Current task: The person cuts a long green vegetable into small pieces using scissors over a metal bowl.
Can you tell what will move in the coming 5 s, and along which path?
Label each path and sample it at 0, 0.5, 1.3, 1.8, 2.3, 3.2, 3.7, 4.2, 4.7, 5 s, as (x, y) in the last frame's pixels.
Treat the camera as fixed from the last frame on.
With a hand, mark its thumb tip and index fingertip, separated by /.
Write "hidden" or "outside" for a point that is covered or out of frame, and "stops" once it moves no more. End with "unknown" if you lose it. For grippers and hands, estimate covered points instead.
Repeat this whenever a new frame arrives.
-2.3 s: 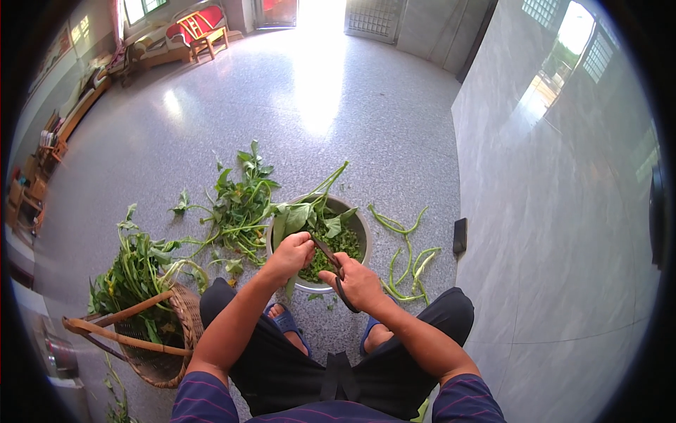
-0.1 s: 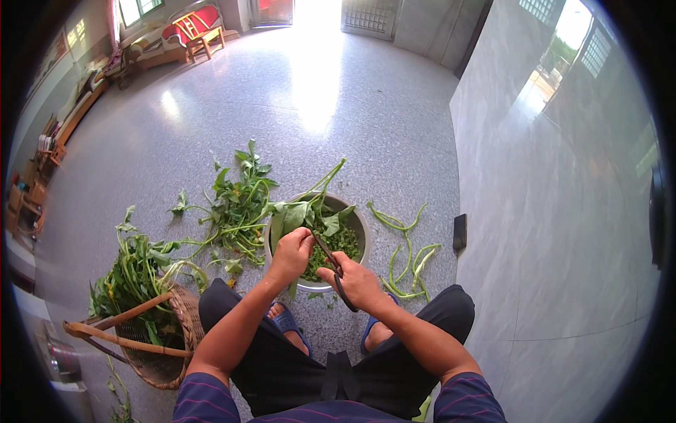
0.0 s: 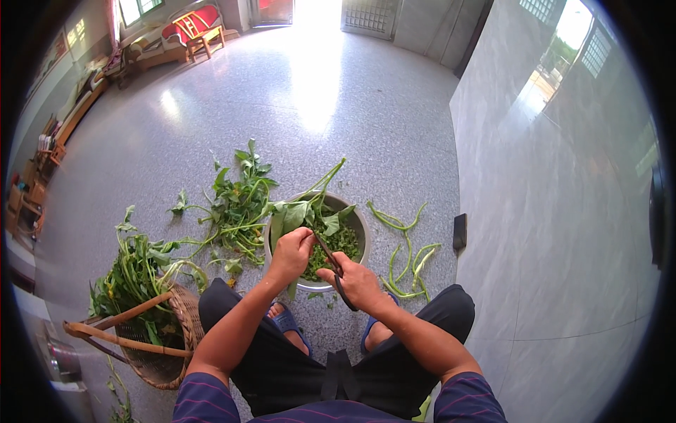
left hand: (312, 236)/(314, 241) (310, 234)/(314, 242) (310, 236)/(315, 243) (311, 237)/(314, 244) (312, 238)/(317, 244) (316, 239)/(320, 245) (313, 238)/(317, 245) (317, 249)/(320, 249) (311, 232)/(315, 239) (315, 237)/(319, 244)

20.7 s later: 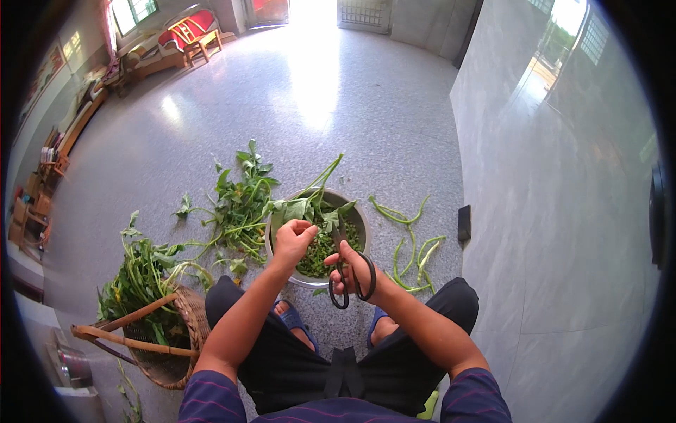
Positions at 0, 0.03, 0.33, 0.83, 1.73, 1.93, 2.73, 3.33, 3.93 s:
black metal scissors: (344, 257) (343, 257) (351, 260) (366, 256) (347, 253) (344, 258) stops
long green stalks with broad leaves: (312, 196) (312, 196) (314, 194) (306, 197) (290, 254) (289, 266) (284, 270) (296, 282) (299, 289)
left hand: (315, 227)/(311, 229) (313, 226)/(308, 225) (309, 199)/(301, 191) (318, 189)/(314, 179) (295, 231)/(306, 234) (289, 223)/(301, 231) (286, 230)/(299, 240) (306, 235)/(317, 247) (304, 238)/(312, 249)
right hand: (342, 244)/(328, 264) (344, 243)/(329, 264) (350, 247)/(335, 263) (364, 243)/(346, 256) (346, 247)/(329, 259) (349, 248)/(327, 265) (332, 258)/(330, 262) stops

